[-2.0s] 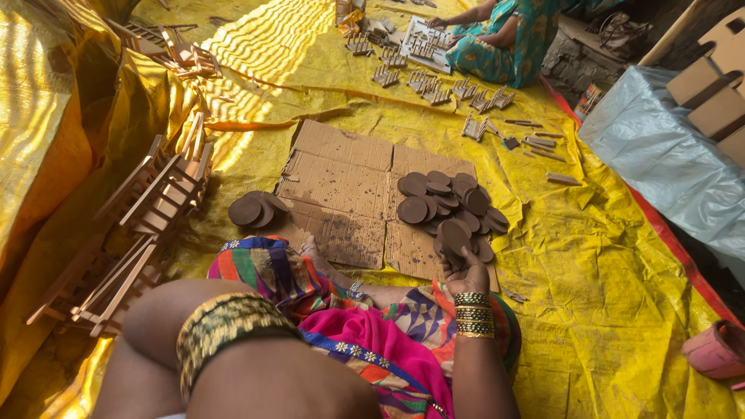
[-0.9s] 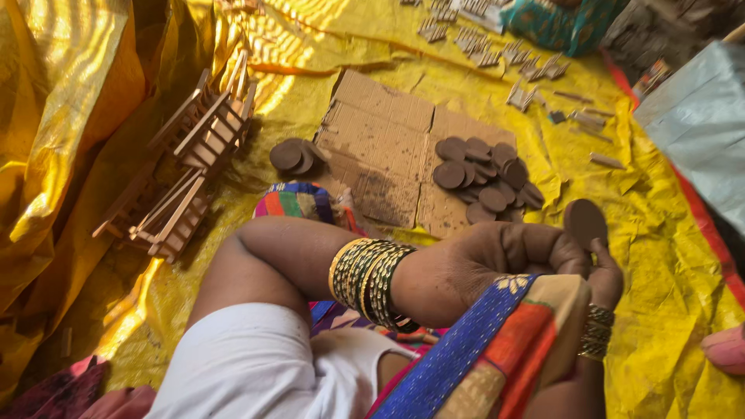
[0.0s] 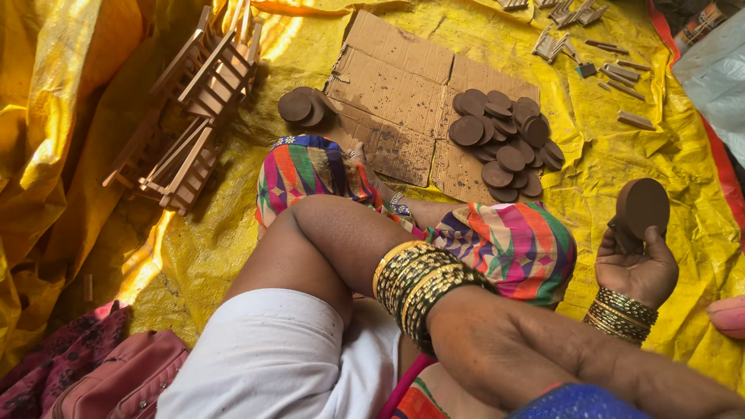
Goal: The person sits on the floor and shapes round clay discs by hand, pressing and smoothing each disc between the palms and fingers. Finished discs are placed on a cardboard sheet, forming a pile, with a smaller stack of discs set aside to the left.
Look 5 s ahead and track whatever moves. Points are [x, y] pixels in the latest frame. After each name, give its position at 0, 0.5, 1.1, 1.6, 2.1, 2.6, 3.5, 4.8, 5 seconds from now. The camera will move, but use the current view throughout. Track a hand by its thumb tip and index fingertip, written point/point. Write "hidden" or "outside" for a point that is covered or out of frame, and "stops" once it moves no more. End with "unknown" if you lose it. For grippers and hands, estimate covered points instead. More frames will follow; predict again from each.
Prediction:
pair of round brown discs: [644, 208] [648, 192] [626, 139] [581, 24] [425, 155] [399, 192] [407, 218] [411, 214] [415, 218]
small dark sandpaper piece: [625, 236] [630, 220] [609, 172] [579, 85] [431, 175] [437, 208] [421, 208] [428, 198] [427, 203]
right hand: [654, 229]/[646, 219] [659, 213]/[656, 202] [639, 157]/[638, 141] [598, 47]/[595, 26] [436, 161]/[439, 138] [442, 202]/[438, 189] [424, 192]/[422, 197] [418, 188]/[423, 193] [427, 184]/[427, 190]

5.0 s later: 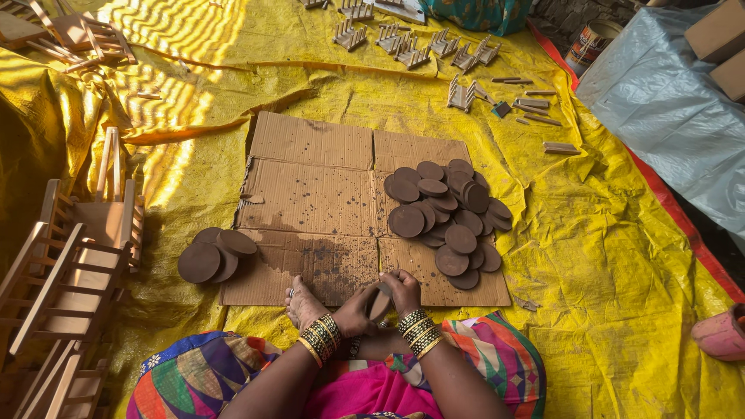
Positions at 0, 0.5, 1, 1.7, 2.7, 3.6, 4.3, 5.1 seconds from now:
pair of round brown discs: [378, 303] [379, 301] [378, 301] [379, 301] [361, 313] [363, 303] [374, 304] [377, 296]
small dark sandpaper piece: [387, 287] [386, 288] hidden hidden hidden hidden [744, 226] hidden
left hand: [378, 333]/[382, 281] [386, 314]/[392, 297] [391, 307]/[391, 297] [390, 310]/[388, 299] [376, 318]/[371, 310] [371, 308]/[372, 299] [384, 308]/[381, 299] [389, 304]/[386, 294]
right hand: [380, 267]/[382, 272] [381, 267]/[381, 275] [386, 258]/[384, 259] [378, 260]/[379, 265] [360, 275]/[364, 273] [393, 251]/[388, 256] [710, 186]/[728, 173] [366, 253]/[364, 265]

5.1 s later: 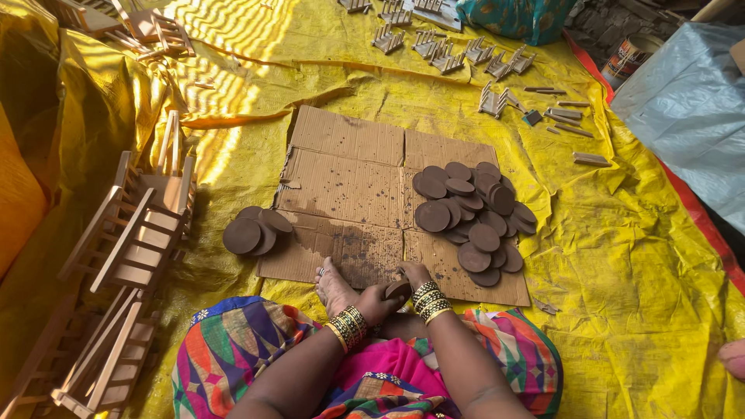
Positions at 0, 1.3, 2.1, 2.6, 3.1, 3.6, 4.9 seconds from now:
pair of round brown discs: [397, 290] [395, 287] [388, 288] [390, 292] [406, 294] [401, 290] [367, 277]
left hand: [408, 298]/[406, 289] [406, 296]/[404, 284] [401, 308]/[400, 296] [404, 305]/[402, 294] [409, 305]/[415, 290] [410, 302]/[413, 287] [375, 272]/[372, 268]
right hand: [390, 246]/[387, 258] [390, 250]/[387, 256] [401, 253]/[397, 251] [398, 253]/[393, 248] [416, 244]/[412, 241] [410, 244]/[407, 241] outside

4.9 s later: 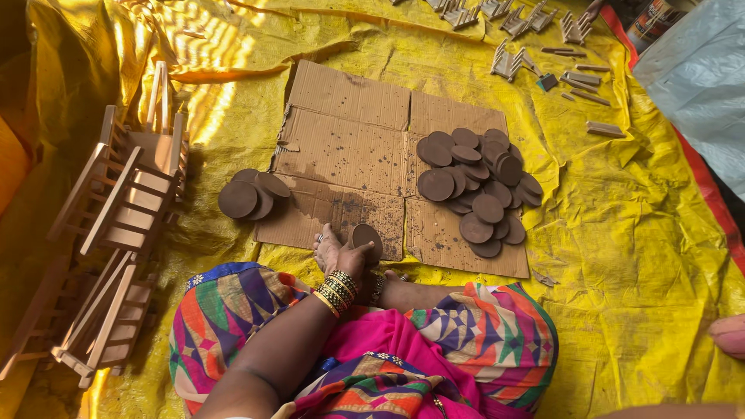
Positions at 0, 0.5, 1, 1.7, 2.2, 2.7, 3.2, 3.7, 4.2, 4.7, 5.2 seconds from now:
pair of round brown discs: [367, 243] [366, 239] [377, 240] [393, 252] [406, 261] [400, 257] [401, 257] [407, 259] [409, 274] [418, 269] [407, 270]
left hand: [374, 238]/[372, 234] [374, 233]/[373, 230] [401, 253]/[399, 240] [403, 271]/[404, 258] [411, 271]/[415, 250] [408, 266]/[409, 249] [406, 266]/[409, 254] [410, 270]/[415, 253] [412, 282]/[408, 276] [414, 281]/[423, 263] [408, 279]/[410, 266]
right hand: outside outside [387, 212]/[388, 208] [376, 224]/[383, 225] [417, 214]/[412, 218] [409, 207]/[405, 214] [404, 215]/[403, 219] [409, 223]/[405, 216] [410, 231]/[407, 226] [420, 228]/[414, 224] [410, 228]/[401, 223]

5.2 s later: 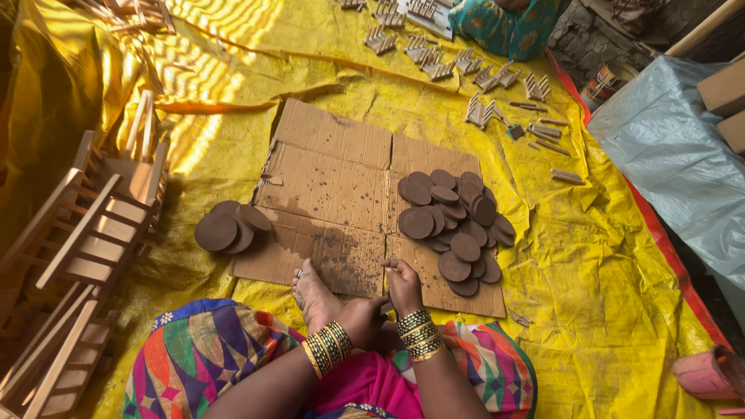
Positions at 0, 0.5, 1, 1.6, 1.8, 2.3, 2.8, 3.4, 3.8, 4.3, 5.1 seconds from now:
pair of round brown discs: [385, 307] [396, 306] [388, 294] [376, 282] [356, 288] [362, 287] [364, 286] [357, 284] [348, 279] stops
small dark sandpaper piece: hidden hidden hidden hidden hidden [366, 272] [361, 272] [354, 272] [350, 273] [381, 270] [358, 274]
left hand: [386, 317]/[388, 304] [396, 318]/[394, 307] [391, 293]/[394, 290] [346, 257]/[384, 256] [348, 262]/[383, 263] [341, 260]/[376, 262] [339, 263]/[372, 264] [337, 265]/[361, 266] [327, 258]/[350, 265] [337, 255]/[363, 257] [334, 255]/[358, 263]
right hand: [389, 264]/[380, 260] [395, 268]/[387, 261] [402, 262]/[391, 259] [414, 240]/[416, 234] [360, 260]/[367, 244] [366, 270]/[377, 252] [375, 278]/[387, 272] [366, 280]/[366, 264] [344, 304]/[345, 279] [384, 275]/[387, 252] [358, 295]/[356, 276]

